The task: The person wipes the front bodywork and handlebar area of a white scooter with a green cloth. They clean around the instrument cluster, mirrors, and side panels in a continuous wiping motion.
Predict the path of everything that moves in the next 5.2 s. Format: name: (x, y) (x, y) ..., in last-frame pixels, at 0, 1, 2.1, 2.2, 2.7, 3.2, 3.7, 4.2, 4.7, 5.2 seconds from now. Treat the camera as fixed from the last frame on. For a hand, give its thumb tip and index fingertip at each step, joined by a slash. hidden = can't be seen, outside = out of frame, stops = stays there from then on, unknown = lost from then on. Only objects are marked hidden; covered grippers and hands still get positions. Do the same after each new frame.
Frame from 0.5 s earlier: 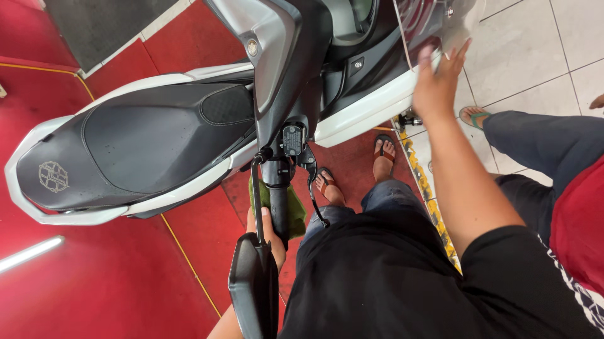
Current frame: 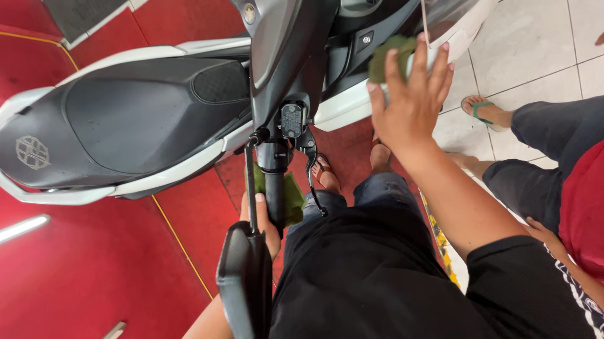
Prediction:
large green microfiber cloth: (284, 198) (281, 195) (370, 156) (372, 129) (359, 29) (375, 61) (361, 176) (335, 203) (329, 215) (343, 218)
small dark green cloth: (391, 58) (362, 41) (350, 90) (412, 70) (469, 97) (402, 10) outside outside outside outside
left hand: (256, 194)/(263, 180) (254, 195)/(257, 174) (366, 167)/(357, 143) (371, 140)/(347, 113) (371, 29)/(344, 19) (364, 115)/(354, 78) (351, 208)/(347, 167) (330, 229)/(318, 197) (330, 241)/(316, 210) (340, 242)/(327, 212)
right hand: (372, 89)/(387, 59) (361, 73)/(359, 51) (371, 95)/(351, 91) (426, 69)/(411, 62) (485, 79)/(469, 75) outside outside (360, 33)/outside outside outside

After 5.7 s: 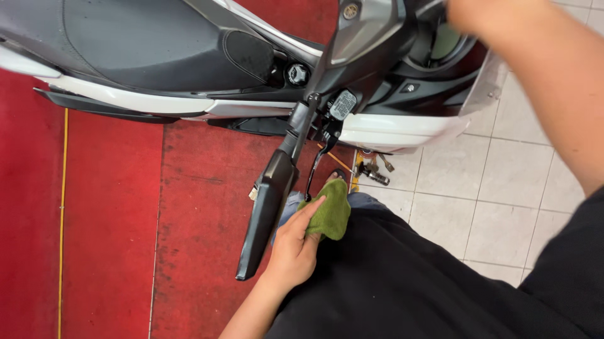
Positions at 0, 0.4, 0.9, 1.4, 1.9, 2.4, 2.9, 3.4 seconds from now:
large green microfiber cloth: (329, 209) (328, 208) (349, 198) (374, 187) (356, 183) (355, 155) (458, 17) (439, 6)
small dark green cloth: (410, 52) (408, 49) (405, 44) hidden hidden hidden (441, 163) (447, 199)
left hand: (314, 229)/(320, 197) (315, 229)/(320, 196) (333, 216)/(342, 183) (357, 203)/(368, 173) (340, 199)/(348, 169) (340, 156)/(340, 133) (451, 25)/outside (455, 4)/(434, 9)
right hand: (450, 14)/(451, 17) (439, 35)/(432, 28) (416, 47)/(418, 45) (457, 46)/(454, 39) (455, 77)/(456, 62) (405, 84)/(404, 76) (451, 173)/(438, 158) (452, 204)/(444, 192)

